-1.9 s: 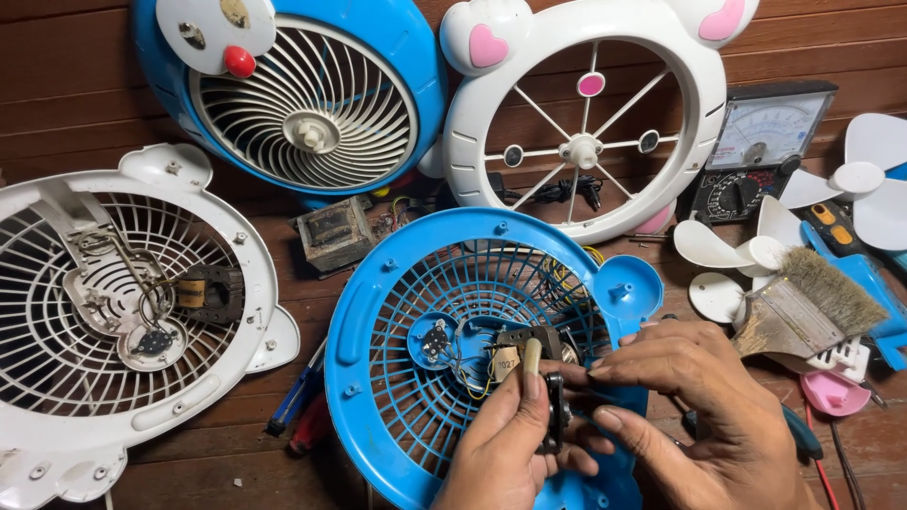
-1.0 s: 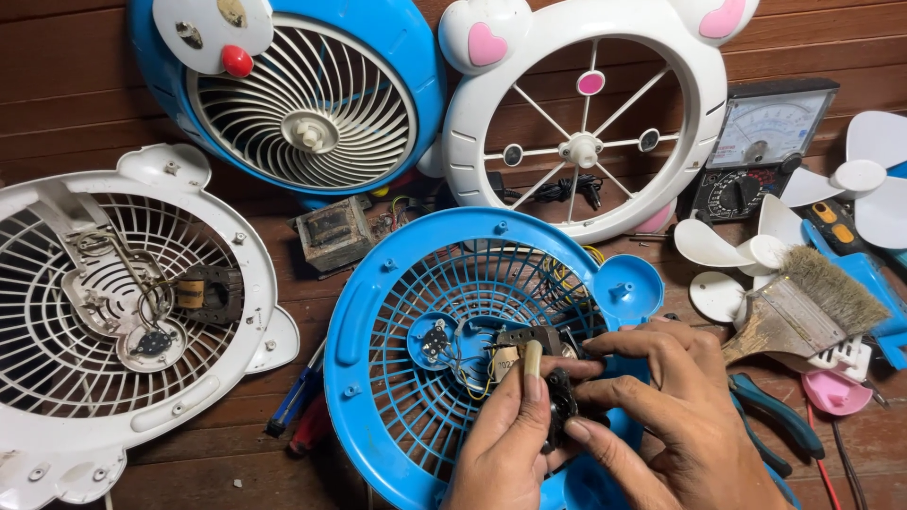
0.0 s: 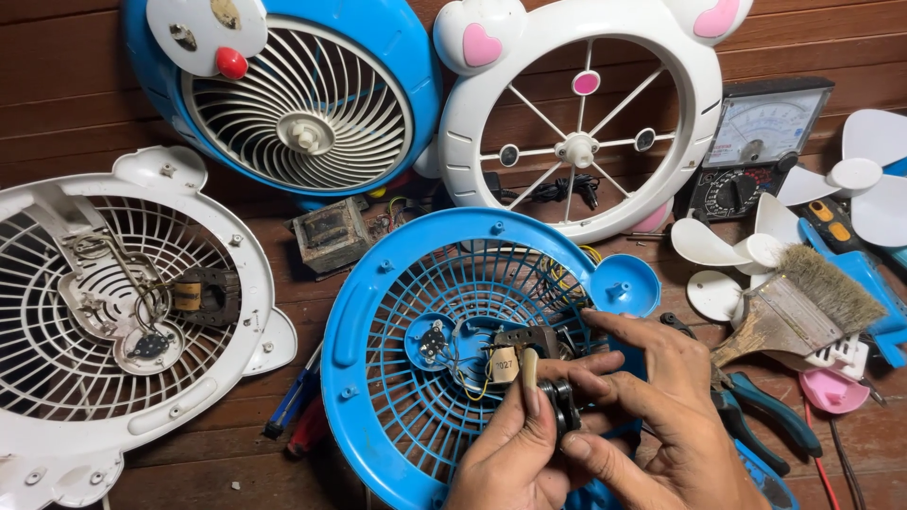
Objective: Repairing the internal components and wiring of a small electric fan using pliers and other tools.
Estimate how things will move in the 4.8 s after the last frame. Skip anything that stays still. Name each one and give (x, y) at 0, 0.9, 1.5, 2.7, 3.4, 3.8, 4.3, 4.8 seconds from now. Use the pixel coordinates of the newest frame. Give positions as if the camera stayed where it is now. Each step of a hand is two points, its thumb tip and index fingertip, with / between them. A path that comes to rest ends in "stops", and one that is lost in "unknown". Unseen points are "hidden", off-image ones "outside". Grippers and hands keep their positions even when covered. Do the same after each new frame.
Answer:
black motor bearing bracket: (567, 407) (573, 416) (564, 412) (591, 385) (586, 395) (584, 398) (706, 388) (723, 313)
black motor bearing bracket: (551, 411) (559, 420) hidden (580, 397) (573, 404) (568, 407) (625, 426) (591, 403)
left hand: (546, 388)/(594, 384) (559, 396)/(599, 401) (558, 386)/(577, 389) (583, 405)/(567, 387) (589, 407)/(570, 379) (581, 419)/(563, 385) (628, 444)/(619, 400) (564, 393)/(557, 368)
right hand: (573, 441)/(576, 386) (573, 457)/(572, 410) (582, 469)/(576, 416) (630, 372)/(613, 358) (627, 378)/(610, 370) (630, 444)/(605, 380) (737, 398)/(713, 365) (730, 322)/(744, 299)

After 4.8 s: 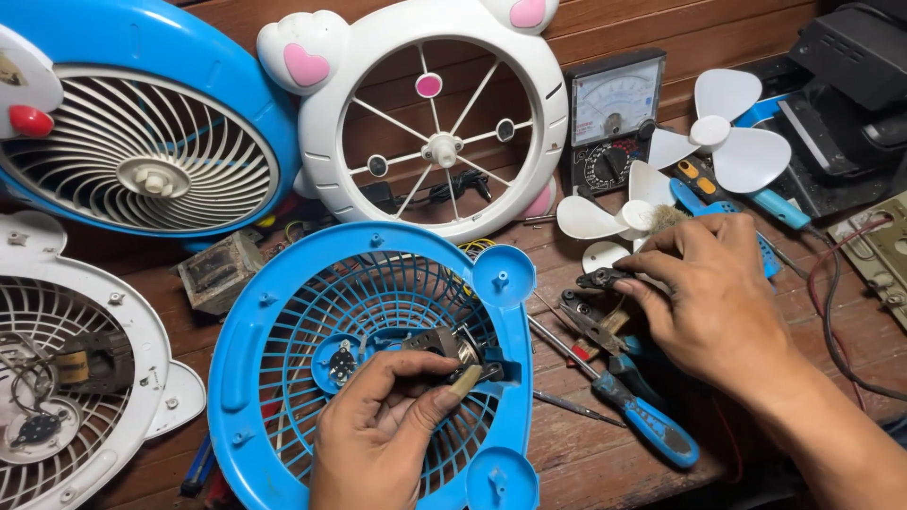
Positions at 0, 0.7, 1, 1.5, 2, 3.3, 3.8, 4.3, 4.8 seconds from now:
black motor bearing bracket: (607, 280) (593, 269) (599, 276) (588, 263) hidden (568, 253) stops
black motor bearing bracket: (483, 393) (461, 376) (463, 381) (465, 378) (474, 382) (399, 380) (472, 385) (474, 394) (461, 387)
black motor bearing bracket: (578, 302) (578, 302) (578, 302) (578, 302) hidden (555, 334) (536, 330) (484, 369) (475, 369)
left hand: (459, 388)/(452, 365) (451, 378)/(448, 370) (449, 375)/(448, 369) (449, 373)/(446, 369) (460, 380)/(456, 375) (385, 354)/(395, 350) (472, 401)/(459, 378) (489, 410)/(444, 348) (470, 394)/(434, 357)
right hand: (618, 287)/(627, 263) (618, 256)/(622, 261) (627, 256)/(632, 277) (596, 265)/(604, 242) (574, 287)/(579, 275) (569, 327)/(583, 315) (558, 349)/(574, 328) (512, 385)/(515, 366) (507, 388)/(507, 377)

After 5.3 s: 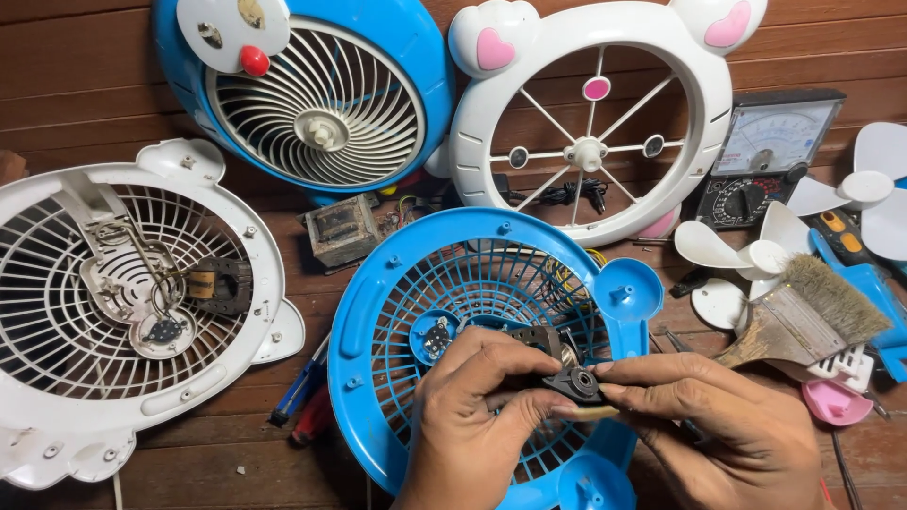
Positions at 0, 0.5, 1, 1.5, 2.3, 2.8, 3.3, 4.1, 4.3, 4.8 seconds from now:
black motor bearing bracket: (570, 395) (573, 384) (582, 389) (593, 383) (601, 380) (575, 411) (578, 414) (490, 328) (534, 357) (567, 384)
black motor bearing bracket: (578, 382) (582, 375) (589, 379) (600, 371) (607, 366) (585, 397) (587, 401) (502, 325) (547, 353) (580, 380)
left hand: (572, 394)/(555, 367) (552, 368)/(535, 358) (559, 376)/(545, 367) (566, 374)/(558, 363) (572, 382)/(562, 373) (596, 449)/(572, 384) (596, 439)/(596, 389) (519, 350)/(512, 311) (562, 385)/(553, 339) (600, 418)/(581, 378)
right hand: (623, 405)/(607, 397) (600, 417)/(599, 359) (604, 411)/(610, 371) (622, 395)/(624, 358) (630, 392)/(625, 355) (621, 451)/(607, 392) (627, 452)/(595, 396) (677, 336)/(677, 296) (597, 417)/(616, 334) (590, 439)/(599, 343)

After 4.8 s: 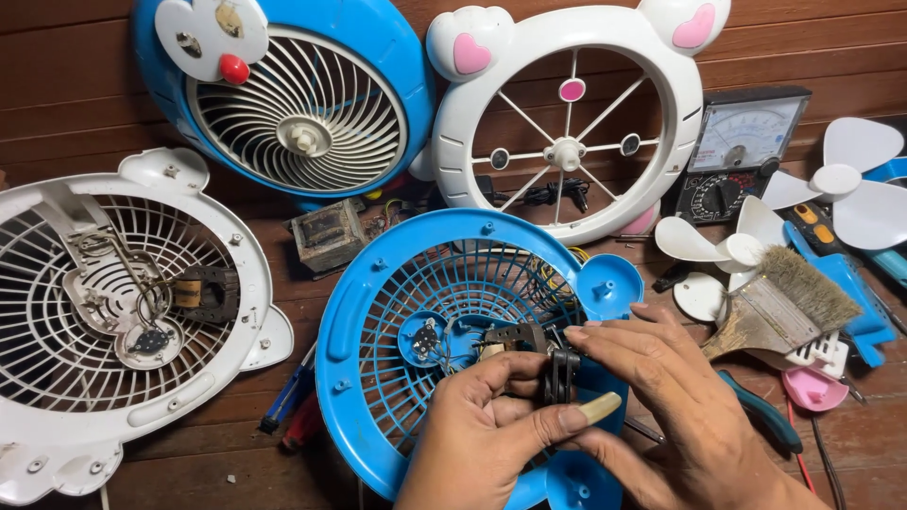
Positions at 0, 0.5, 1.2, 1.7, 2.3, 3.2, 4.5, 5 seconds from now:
black motor bearing bracket: (553, 382) (553, 387) (553, 393) (552, 391) (505, 349) (514, 339) (518, 360) (518, 359)
black motor bearing bracket: (565, 378) (567, 384) (566, 390) (564, 388) (709, 314) (660, 289) hidden hidden
left hand: (586, 415)/(568, 376) (591, 432)/(575, 383) (593, 436)/(574, 385) (591, 435)/(569, 380) (524, 381)/(510, 331) (526, 366)/(511, 324) (509, 341)/(513, 314) (501, 332)/(528, 326)
right hand: (576, 435)/(582, 341) (577, 435)/(580, 345) (576, 438)/(574, 357) (572, 434)/(575, 353) (709, 361)/(705, 281) (696, 301)/(642, 255) outside unknown

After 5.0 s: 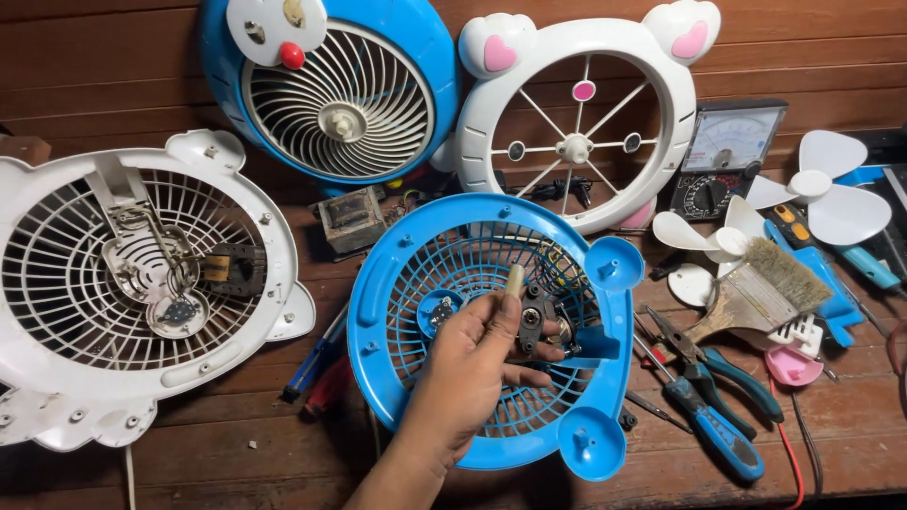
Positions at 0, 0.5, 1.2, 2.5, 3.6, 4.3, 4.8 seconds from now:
black motor bearing bracket: (531, 323) (533, 318) (602, 348) (582, 333) (553, 332) (580, 339) (602, 338)
pink cloth: hidden hidden (623, 407) (601, 403) (598, 396) (605, 398) (608, 410)
left hand: (518, 296)/(539, 297) (520, 299)/(541, 284) (600, 342)/(615, 325) (569, 332)/(587, 328) (537, 322)/(554, 306) (567, 347)/(580, 322) (564, 350)/(598, 328)

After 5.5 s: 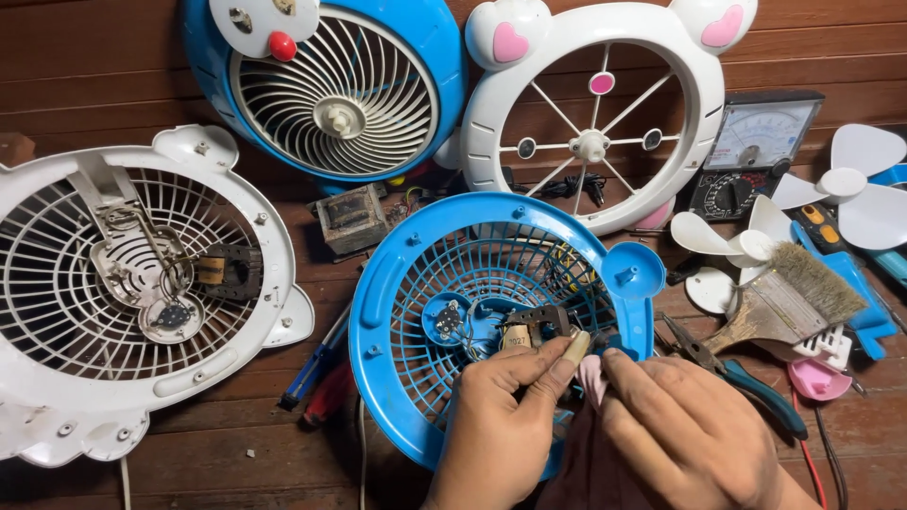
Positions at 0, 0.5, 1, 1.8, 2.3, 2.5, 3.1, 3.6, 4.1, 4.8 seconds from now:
black motor bearing bracket: (575, 382) (567, 344) (566, 353) (578, 347) (597, 348) (598, 339) (571, 364) (582, 356) (585, 370) (552, 341)
pink cloth: (592, 436) (607, 424) (592, 429) (600, 424) (607, 429) (608, 430) (610, 427) (606, 426) (595, 437) (606, 424)
left hand: (576, 359)/(590, 335) (553, 335)/(563, 313) (557, 339)/(564, 339) (542, 343)/(546, 359) (564, 362)/(557, 371) (576, 358)/(572, 362) (555, 350)/(543, 373) (555, 349)/(546, 363) (566, 354)/(556, 369) (528, 314)/(528, 339)
right hand: (608, 412)/(608, 393) (613, 368)/(634, 380) (600, 381)/(626, 394) (598, 370)/(634, 383) (596, 370)/(649, 391) (601, 368)/(647, 389) (620, 369)/(648, 375) (614, 371)/(615, 360) (600, 383)/(645, 405) (610, 370)/(657, 394)

